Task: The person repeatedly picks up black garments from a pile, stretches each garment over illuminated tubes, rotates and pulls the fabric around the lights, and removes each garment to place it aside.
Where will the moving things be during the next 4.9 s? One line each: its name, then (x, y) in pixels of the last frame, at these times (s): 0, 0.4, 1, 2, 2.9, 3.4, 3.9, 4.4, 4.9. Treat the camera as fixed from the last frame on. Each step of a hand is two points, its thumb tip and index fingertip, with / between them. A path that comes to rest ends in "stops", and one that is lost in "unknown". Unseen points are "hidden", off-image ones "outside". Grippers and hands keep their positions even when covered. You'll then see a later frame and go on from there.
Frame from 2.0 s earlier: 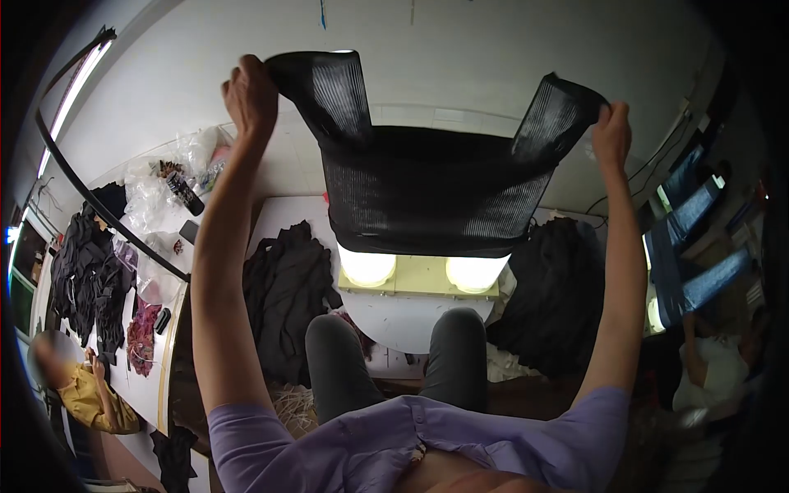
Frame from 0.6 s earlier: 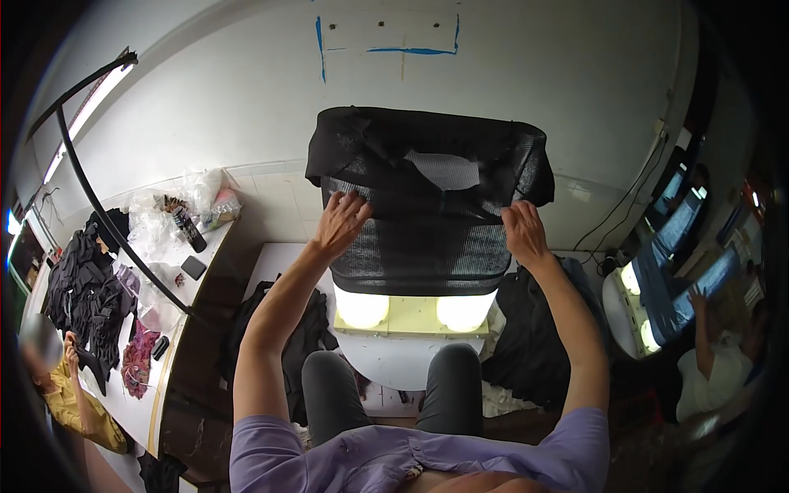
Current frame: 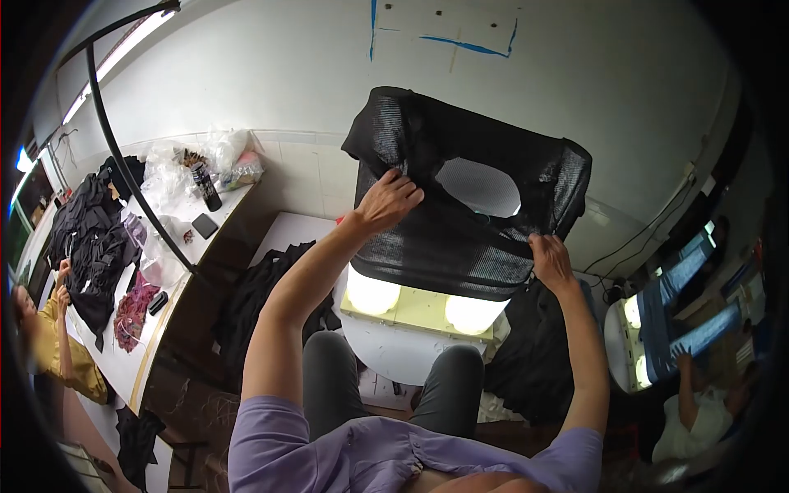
black knit shirt: (450, 222) (449, 238) (456, 243) (456, 193) (472, 189) (480, 193) (477, 190) (459, 195) (457, 183)
left hand: (411, 200)/(415, 194) (367, 247)/(377, 242) (376, 248)/(396, 245) (365, 94)/(356, 96) (434, 283)/(427, 279) (441, 283)/(441, 273) (363, 259)/(365, 254) (485, 328)/(476, 330) (444, 324)/(448, 322)
right hand: (533, 246)/(533, 241) (516, 268)/(506, 263) (514, 276)/(498, 268) (584, 146)/(589, 139) (576, 130)/(579, 122) (578, 132)/(578, 127) (578, 137)/(583, 133) (576, 130)/(579, 129) (570, 129)/(575, 127)

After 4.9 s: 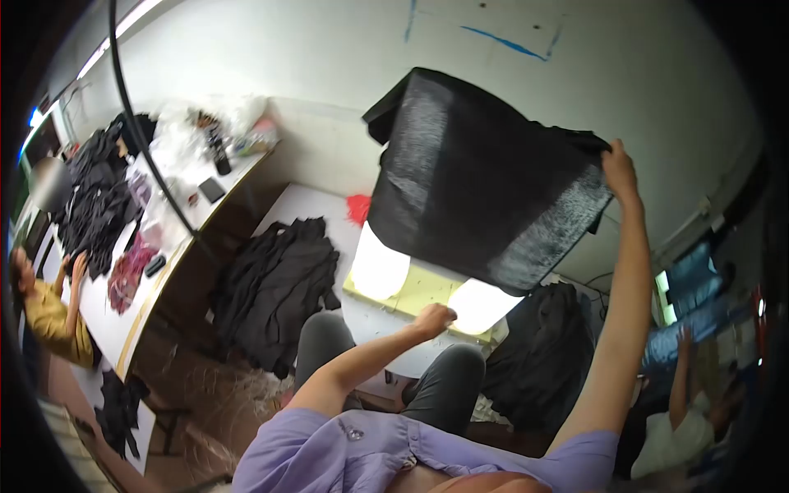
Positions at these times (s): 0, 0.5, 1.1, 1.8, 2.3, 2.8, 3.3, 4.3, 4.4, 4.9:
black knit shirt: (483, 182) (479, 184) (471, 197) (474, 190) (521, 147) (600, 265) (641, 379) hidden hidden hidden
left hand: (448, 323)/(452, 321) (360, 324)/(355, 321) (358, 320)/(353, 320) stops
right hand: (605, 150)/(610, 149) (536, 143)/(542, 128) (482, 131)/(479, 136) (524, 123)/(523, 128) (698, 110)/(690, 102) unknown

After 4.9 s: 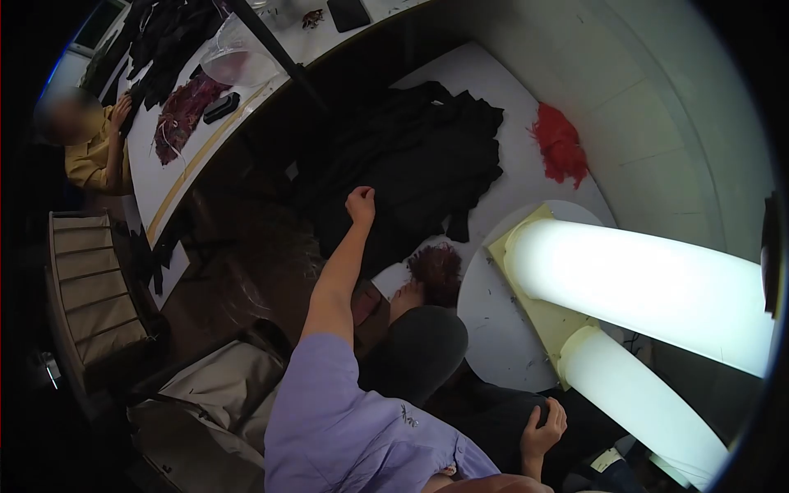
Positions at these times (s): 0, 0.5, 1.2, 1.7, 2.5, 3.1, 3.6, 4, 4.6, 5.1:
black knit shirt: (413, 166) (413, 166) (415, 165) (405, 181) (411, 185) (358, 204) (432, 369) (457, 400) (461, 438) (580, 453)
left hand: (371, 190)/(368, 188) (370, 151)/(355, 114) (373, 142)/(357, 128) (418, 213)/(406, 180) (364, 155)/(350, 145) (314, 145)/(305, 122) (437, 480)/(452, 463) outside/(463, 486) outside outside
right hand: (539, 410)/(549, 403) (543, 395)/(553, 386) (543, 388)/(553, 379) (541, 390)/(551, 381) (539, 395)/(551, 385) (538, 412)/(548, 406) (488, 446)/(511, 430) (436, 491)/(467, 460) outside outside

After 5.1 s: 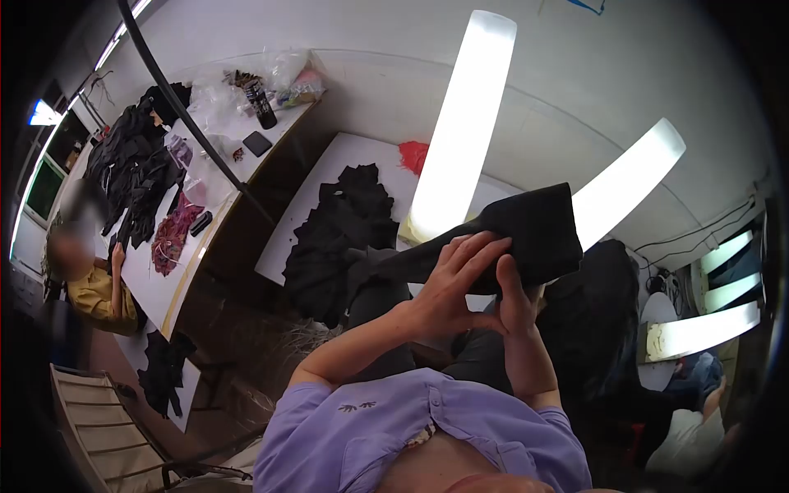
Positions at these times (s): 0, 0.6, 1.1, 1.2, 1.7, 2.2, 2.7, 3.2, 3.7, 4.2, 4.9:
black knit shirt: (499, 240) (547, 234) (554, 222) (548, 217) (543, 165) (542, 172) (541, 171) (535, 173) (589, 224) (601, 216) (537, 189)
left hand: (502, 326)/(504, 240) (526, 215)/(526, 193) (510, 104)/(521, 106) (512, 89)/(521, 90) (458, 1)/(462, 6) (449, 2)/(450, 5) (442, 5)/(445, 7) (428, 29)/(432, 36) (549, 95)/(547, 78) (513, 248)/(524, 227) (461, 47)/(473, 40)
right hand: (506, 258)/(503, 232) (618, 191)/(608, 176) (656, 198)/(646, 187) (657, 200)/(646, 198) (644, 218)/(654, 192) (640, 218)/(655, 195) (637, 224)/(648, 209) (682, 158)/(685, 153) (646, 67)/(627, 58) unknown

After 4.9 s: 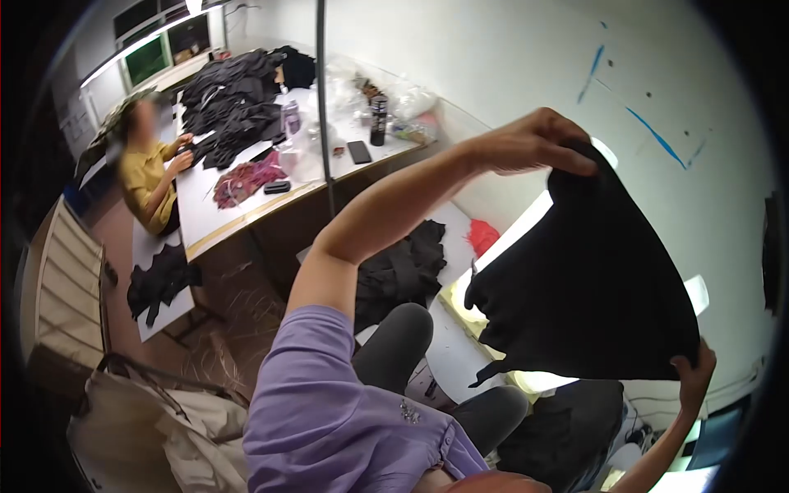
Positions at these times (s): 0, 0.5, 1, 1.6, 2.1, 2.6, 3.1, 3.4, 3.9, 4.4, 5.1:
black knit shirt: (586, 290) (571, 327) (596, 277) (633, 248) (590, 268) (569, 272) (578, 263) (573, 272) (585, 274) (606, 274) (596, 280)
left hand: (586, 175)/(593, 173) (492, 264)/(503, 254) (571, 145)/(577, 150) (594, 128)/(592, 132) (525, 208)/(527, 211) (486, 244)/(487, 246) (487, 275)/(484, 280) (484, 284)/(479, 285) (490, 283)/(485, 281) (555, 208)/(550, 203) (521, 229)/(519, 226)
right hand: (677, 353)/(686, 342) (730, 332)/(730, 320) (714, 312)/(712, 304) (710, 293)/(705, 288) (631, 340)/(627, 337) (589, 367)/(583, 369) (578, 378)/(577, 380) (579, 386)/(578, 386) (591, 373)/(590, 373) (657, 338)/(662, 336) (623, 363)/(625, 359)

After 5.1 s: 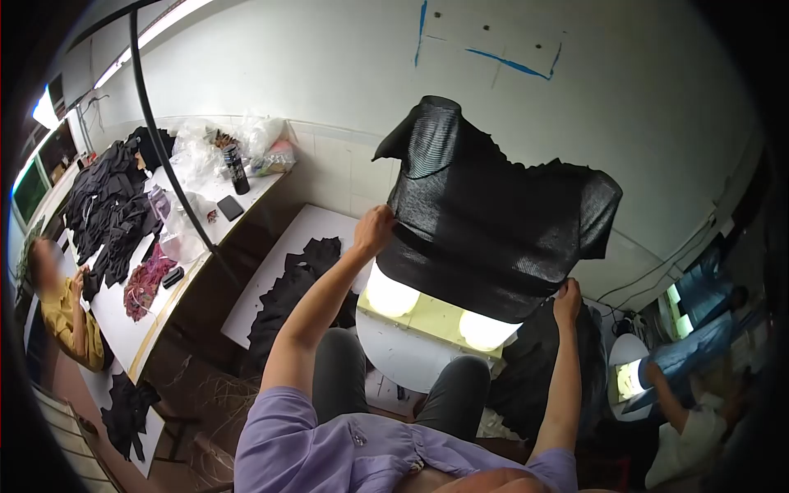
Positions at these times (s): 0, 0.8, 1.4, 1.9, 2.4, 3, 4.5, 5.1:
black knit shirt: (493, 228) (490, 220) (500, 214) (502, 225) (489, 233) (483, 245) (486, 252) (480, 249)
left hand: (392, 217)/(389, 215) (350, 171)/(347, 174) (402, 174)/(385, 153) (439, 188)/(446, 179) (424, 217)/(409, 217) (413, 242)/(396, 242) (428, 242)/(435, 218) (409, 248)/(418, 231)
right hand: (563, 286)/(564, 282) (599, 244)/(596, 242) (588, 249)/(600, 237) (573, 249)/(573, 242) (565, 279)/(568, 280) (555, 296)/(558, 298) (549, 300)/(551, 301) (541, 305)/(544, 307)

